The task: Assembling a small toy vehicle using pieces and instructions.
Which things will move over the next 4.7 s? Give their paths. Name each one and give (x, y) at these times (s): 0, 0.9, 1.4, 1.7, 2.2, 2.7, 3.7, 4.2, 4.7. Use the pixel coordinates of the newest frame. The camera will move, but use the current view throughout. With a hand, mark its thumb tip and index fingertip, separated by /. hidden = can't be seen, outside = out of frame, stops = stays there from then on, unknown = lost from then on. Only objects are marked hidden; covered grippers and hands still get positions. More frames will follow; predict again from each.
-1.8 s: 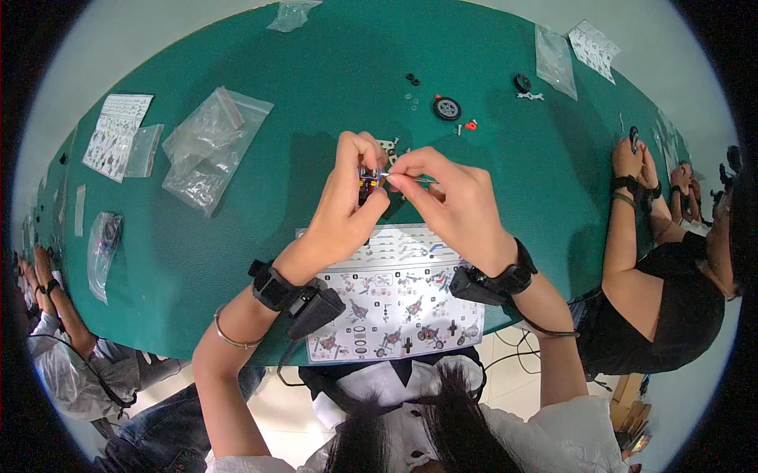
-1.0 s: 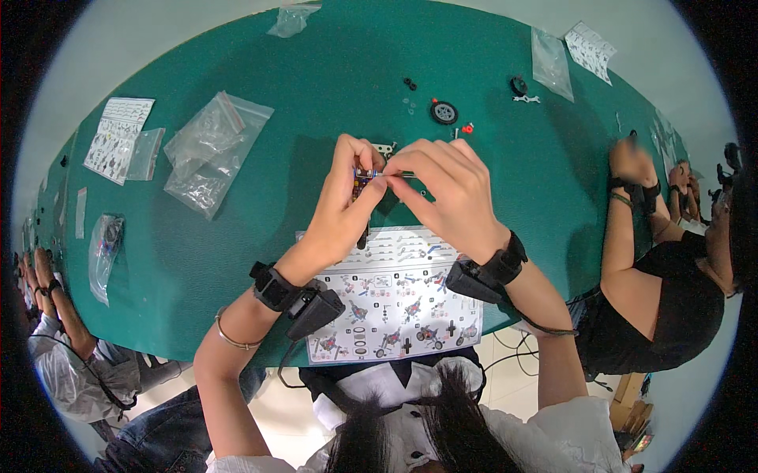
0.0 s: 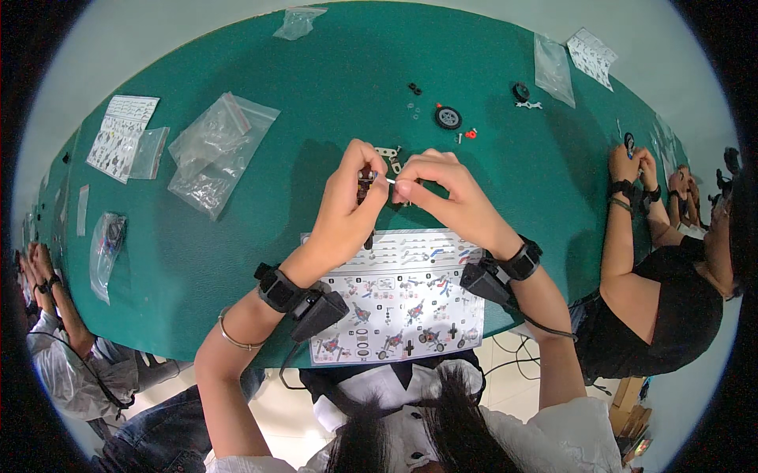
partly assembled toy motorcycle: (366, 184) (368, 186) (370, 187) (372, 188) (372, 189) (378, 190) (379, 192) (391, 195) (389, 195)
silver L-shaped hex key: (396, 182) (410, 179) (418, 172) (413, 174) hidden hidden (426, 240) stops
left hand: (383, 176)/(377, 173) (396, 176)/(385, 181) (402, 176)/(387, 187) (404, 176)/(393, 187) (400, 177)/(389, 186) (405, 179)/(394, 185) (405, 181)/(388, 191) (420, 203)/(398, 178) (423, 214)/(393, 183)
right hand: (400, 192)/(403, 199) (407, 183)/(410, 180) (411, 180)/(415, 178) (413, 187)/(414, 190) (407, 187)/(412, 178) (411, 184)/(413, 183) (418, 186)/(417, 178) (414, 195)/(407, 180) (412, 197)/(405, 183)

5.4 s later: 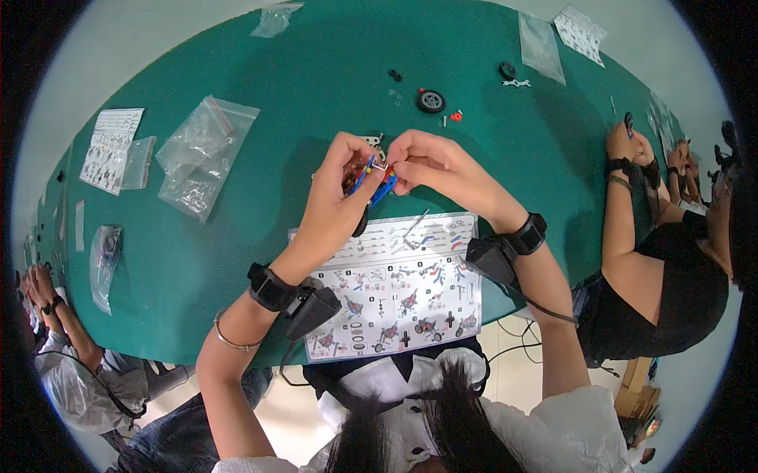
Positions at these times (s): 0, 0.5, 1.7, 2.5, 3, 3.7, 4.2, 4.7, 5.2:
partly assembled toy motorcycle: (371, 182) (370, 182) (357, 174) (347, 169) (352, 167) (347, 166) (351, 171) (344, 163) (330, 161)
left hand: (380, 170)/(373, 160) (372, 173)/(375, 158) (362, 158)/(369, 149) (343, 147)/(354, 137) (369, 159)/(370, 145) (377, 162)/(369, 148) (385, 173)/(375, 170) (374, 163)/(367, 163) (351, 145)/(350, 141)
right hand: (398, 172)/(391, 167) (393, 174)/(388, 162) (383, 185)/(376, 154) (370, 183)/(364, 142) (389, 168)/(388, 142) (390, 173)/(386, 170) (392, 161)/(385, 165) (388, 159)/(379, 158) (387, 129)/(374, 126)

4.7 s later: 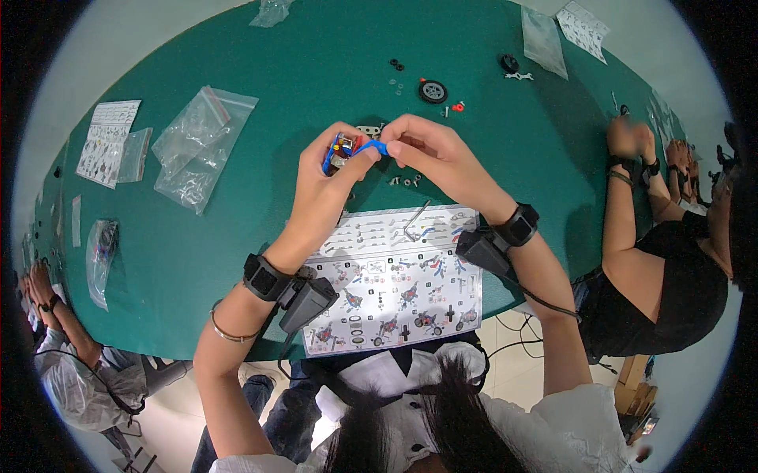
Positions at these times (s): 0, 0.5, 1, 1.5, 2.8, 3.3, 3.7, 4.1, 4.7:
silver L-shaped hex key: (415, 219) (415, 219) (415, 219) (415, 219) (415, 219) (415, 219) (415, 217) (404, 188) (385, 140)
left hand: (376, 153)/(368, 153) (352, 135)/(351, 130) (372, 158)/(362, 128) (388, 179)/(380, 131) (336, 112)/(368, 138) (342, 114)/(366, 127) (326, 112)/(354, 128) (321, 123)/(351, 117) (343, 126)/(360, 116)
right hand: (390, 149)/(381, 148) (390, 119)/(376, 115) (381, 136)/(372, 131) (382, 168)/(382, 153) (383, 150)/(377, 138) (393, 134)/(387, 122) (421, 228)/(415, 212) (407, 199)/(414, 187) (398, 149)/(393, 138)

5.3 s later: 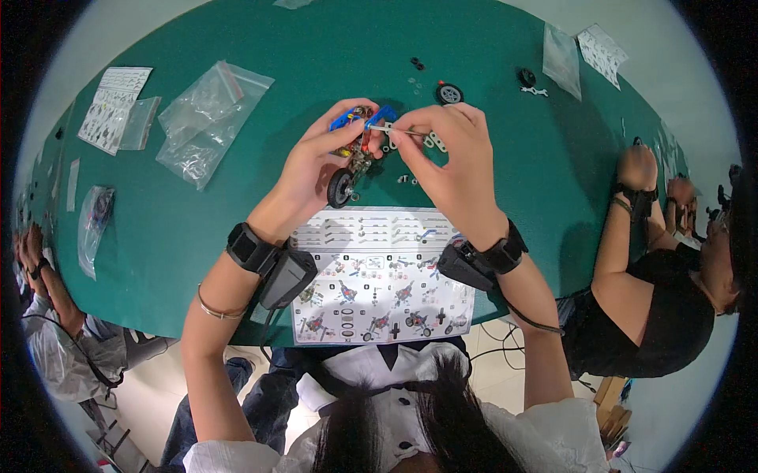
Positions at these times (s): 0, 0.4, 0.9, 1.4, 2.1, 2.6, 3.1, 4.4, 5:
partly assembled toy motorcycle: (359, 148) (356, 144) (358, 142) (352, 141) (344, 137) (348, 139) (349, 139) (358, 143) (360, 145)
left hand: (359, 117)/(376, 108) (365, 120)/(376, 107) (373, 130)/(379, 115) (375, 126)/(369, 120) (373, 127)/(362, 117) (383, 137)/(365, 120) (387, 138)/(370, 122) (389, 147)/(378, 132) (384, 160)/(387, 126)
right hand: (400, 137)/(405, 132) (394, 142)/(398, 139) (396, 143)/(400, 142) (386, 142)/(390, 132) (402, 143)/(395, 140) (396, 151)/(400, 142) (392, 153)/(395, 148) (395, 154)/(400, 149) (400, 150)/(402, 147)

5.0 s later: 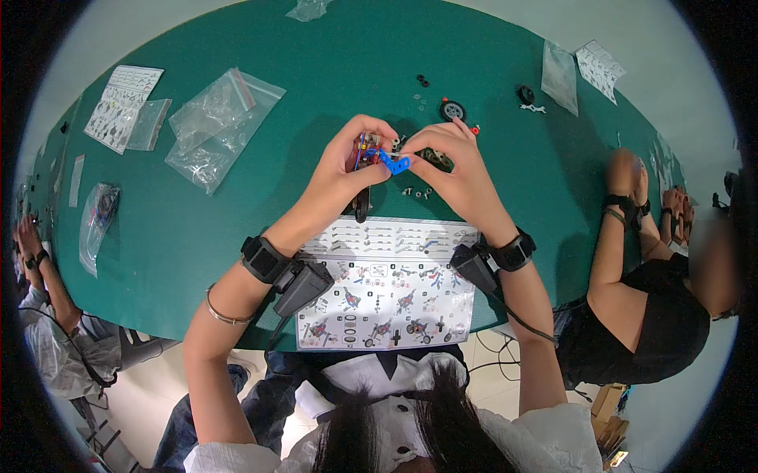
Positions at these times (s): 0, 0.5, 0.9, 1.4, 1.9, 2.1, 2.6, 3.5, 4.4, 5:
partly assembled toy motorcycle: (367, 157) (361, 159) (372, 153) (371, 153) (385, 148) (380, 151) (375, 140) (372, 136) (387, 149) (369, 140)
silver L-shaped hex key: (402, 155) (405, 146) (422, 140) hidden hidden hidden hidden (421, 144) (423, 133) (421, 145)
left hand: (389, 173)/(393, 140) (369, 160)/(387, 129) (369, 176)/(394, 119) (369, 171)/(393, 117) (378, 140)/(383, 143) (368, 129)/(373, 138) (379, 138)/(375, 125) (375, 144)/(363, 134) (386, 164)/(380, 155) (371, 148)/(357, 142)
right hand: (405, 164)/(406, 160) (422, 156)/(428, 150) (440, 146)/(441, 135) (379, 173)/(385, 144) (402, 144)/(416, 151) (408, 137)/(415, 147) (398, 157)/(405, 149) (440, 148)/(443, 136) (432, 147)/(440, 139) (420, 149)/(426, 146)

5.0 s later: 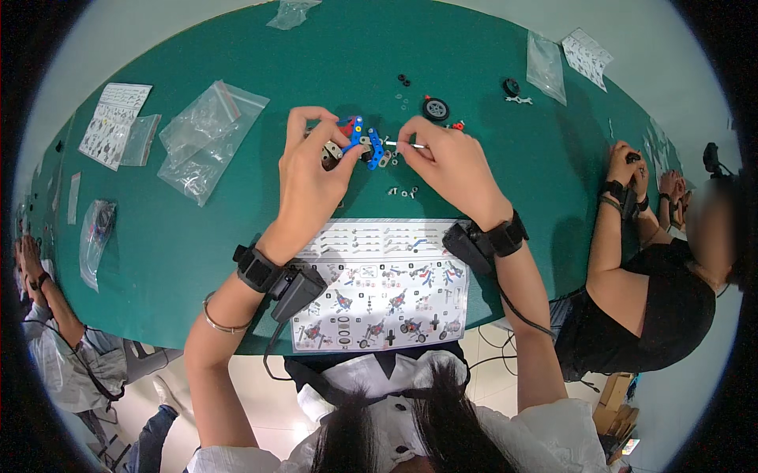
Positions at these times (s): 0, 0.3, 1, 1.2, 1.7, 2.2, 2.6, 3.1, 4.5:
partly assembled toy motorcycle: (354, 143) (362, 150) (354, 149) (356, 150) (363, 154) (353, 149) (353, 150) (346, 142) (345, 156)
silver L-shaped hex key: (406, 144) (393, 130) (397, 136) (394, 136) (385, 138) (380, 137) (387, 132) (402, 133) (387, 147)
left hand: (357, 150)/(342, 145) (370, 158)/(361, 143) (372, 162)/(365, 136) (368, 158)/(363, 135) (365, 159)/(370, 138) (365, 156)/(362, 134) (368, 150)/(360, 124) (360, 147)/(345, 116) (370, 148)/(362, 150)
right hand: (406, 148)/(412, 145) (397, 137)/(401, 130) (395, 140)/(401, 135) (395, 143)/(400, 138) (392, 139)/(390, 148) (391, 143)/(389, 134) (397, 141)/(393, 131) (404, 136)/(404, 130) (385, 152)/(392, 153)

